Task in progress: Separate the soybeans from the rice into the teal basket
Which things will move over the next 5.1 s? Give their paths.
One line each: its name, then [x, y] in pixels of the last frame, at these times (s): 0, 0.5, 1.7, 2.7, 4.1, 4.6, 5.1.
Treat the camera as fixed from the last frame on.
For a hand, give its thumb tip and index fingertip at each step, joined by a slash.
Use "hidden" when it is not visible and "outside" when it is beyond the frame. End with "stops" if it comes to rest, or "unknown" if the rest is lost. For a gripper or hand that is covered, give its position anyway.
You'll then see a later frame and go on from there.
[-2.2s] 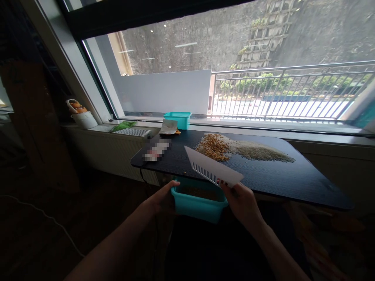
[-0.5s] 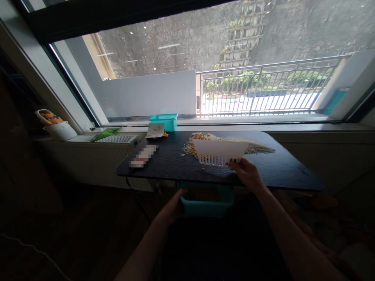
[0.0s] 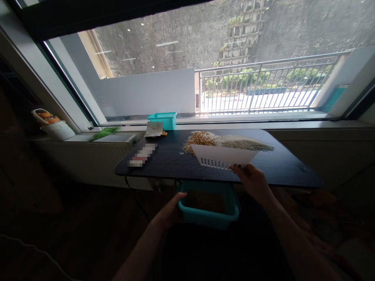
white slotted plastic scraper: [223, 157] [211, 149] [232, 162] [228, 148] [221, 168] [231, 147] [220, 147]
right hand: [232, 166]/[232, 167] [223, 155]/[222, 156] [241, 172]/[242, 173] [236, 154]/[236, 156] [232, 174]/[230, 172] [238, 156]/[238, 158] [229, 153]/[229, 156]

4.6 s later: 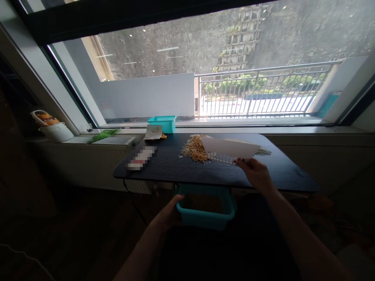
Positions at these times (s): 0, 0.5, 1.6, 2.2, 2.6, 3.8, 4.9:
teal plastic basket: [205, 208] hidden [205, 208] [206, 207] [205, 207] [197, 207] [197, 206]
white slotted plastic scraper: [229, 151] [218, 150] [221, 151] [220, 155] [216, 162] [213, 148] [204, 149]
right hand: [236, 159]/[236, 161] [227, 156]/[227, 159] [229, 157]/[229, 160] [229, 162]/[229, 165] [227, 168]/[226, 169] [222, 154]/[223, 156] [215, 155]/[215, 158]

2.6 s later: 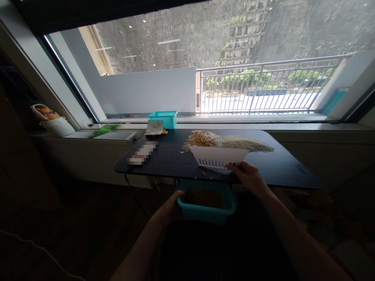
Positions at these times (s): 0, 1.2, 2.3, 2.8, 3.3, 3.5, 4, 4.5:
teal plastic basket: [206, 202] [198, 202] [197, 201] [196, 201] [196, 201] [198, 202] [206, 202] [206, 202]
white slotted plastic scraper: [218, 158] [215, 144] [206, 145] [189, 138] [180, 153] [186, 157] [233, 166] [241, 146]
left hand: [184, 190]/[189, 193] [175, 188]/[182, 191] [174, 187]/[182, 191] [173, 187]/[181, 191] [173, 186]/[182, 191] [175, 185]/[183, 191] [181, 186]/[188, 192] [182, 186]/[188, 191]
right hand: [228, 164]/[227, 165] [225, 150]/[225, 152] [217, 151]/[217, 154] [201, 139]/[201, 143] [194, 148]/[187, 150] [201, 152]/[194, 154] [244, 176]/[240, 173] [242, 159]/[241, 160]

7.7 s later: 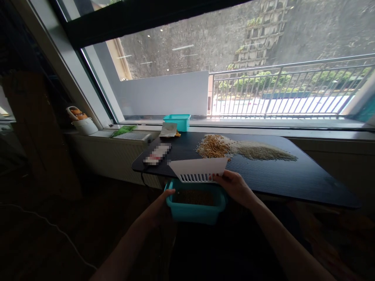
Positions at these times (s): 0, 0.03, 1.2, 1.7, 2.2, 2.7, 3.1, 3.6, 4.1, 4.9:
teal plastic basket: [196, 202] [196, 202] [208, 206] [209, 206] [203, 204] [202, 204] [222, 212] [224, 212] stops
white slotted plastic scraper: [199, 169] [203, 168] [231, 151] [228, 153] [211, 163] [230, 152] [251, 152] [251, 153] [254, 160] [271, 174]
left hand: [175, 188]/[182, 194] [175, 188]/[182, 194] [186, 189]/[191, 194] [186, 189]/[192, 195] [181, 188]/[188, 194] [180, 189]/[187, 194] [197, 191]/[202, 198] [199, 191]/[204, 198] stops
right hand: [213, 174]/[211, 175] [218, 173]/[215, 174] [239, 161]/[239, 165] [237, 162]/[235, 166] [223, 171]/[221, 174] [238, 164]/[236, 165] [259, 160]/[258, 162] [262, 164]/[258, 165] [268, 170]/[264, 170] [287, 186]/[280, 186]

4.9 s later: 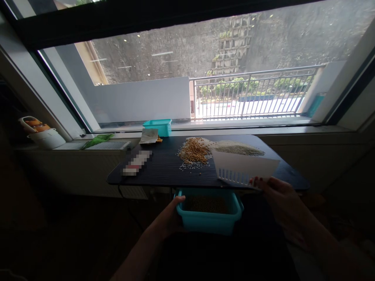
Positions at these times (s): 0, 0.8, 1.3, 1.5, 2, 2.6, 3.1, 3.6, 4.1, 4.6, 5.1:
teal plastic basket: [209, 212] [191, 209] [197, 210] [198, 210] [201, 210] [202, 210] [199, 209] [189, 207] [186, 208] [205, 211] [206, 211]
white slotted plastic scraper: [243, 169] [216, 155] [221, 152] [221, 151] [222, 152] [216, 154] [214, 158] [191, 168] [205, 154] [223, 149] [220, 150]
left hand: [184, 195]/[189, 200] [167, 196]/[176, 202] [173, 195]/[179, 200] [173, 196]/[180, 200] [177, 195]/[183, 200] [177, 196]/[184, 200] [175, 195]/[182, 200] [166, 196]/[173, 199] [163, 197]/[172, 201] [180, 194]/[187, 201] [181, 194]/[189, 201]
right hand: [255, 178]/[251, 178] [226, 165]/[224, 166] [229, 158]/[229, 161] [229, 158]/[228, 161] [231, 159]/[230, 162] [226, 162]/[225, 164] [225, 166]/[223, 167] [203, 174]/[201, 173] [215, 165]/[214, 164] [231, 156]/[230, 158] [229, 157]/[228, 158]

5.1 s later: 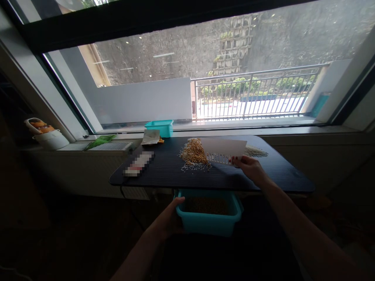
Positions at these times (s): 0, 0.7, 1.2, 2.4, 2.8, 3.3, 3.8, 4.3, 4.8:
teal plastic basket: [208, 213] [210, 213] [211, 213] [209, 212] [209, 213] [217, 215] [215, 215] [213, 214] [212, 214]
white slotted plastic scraper: [223, 151] [226, 152] [222, 153] [221, 154] [231, 161] [220, 157] [219, 161] [223, 157] [221, 152]
left hand: [183, 196]/[191, 203] [185, 197]/[191, 203] [185, 197]/[191, 204] [184, 196]/[190, 203] [184, 196]/[190, 203] [191, 197]/[197, 203] [189, 197]/[196, 203] stops
right hand: [232, 158]/[231, 159] [236, 161]/[235, 162] [232, 160]/[231, 162] [233, 163]/[231, 163] [243, 171]/[239, 170] [232, 166]/[230, 166] [232, 169]/[229, 168] [236, 167]/[233, 167] [231, 158]/[230, 159]

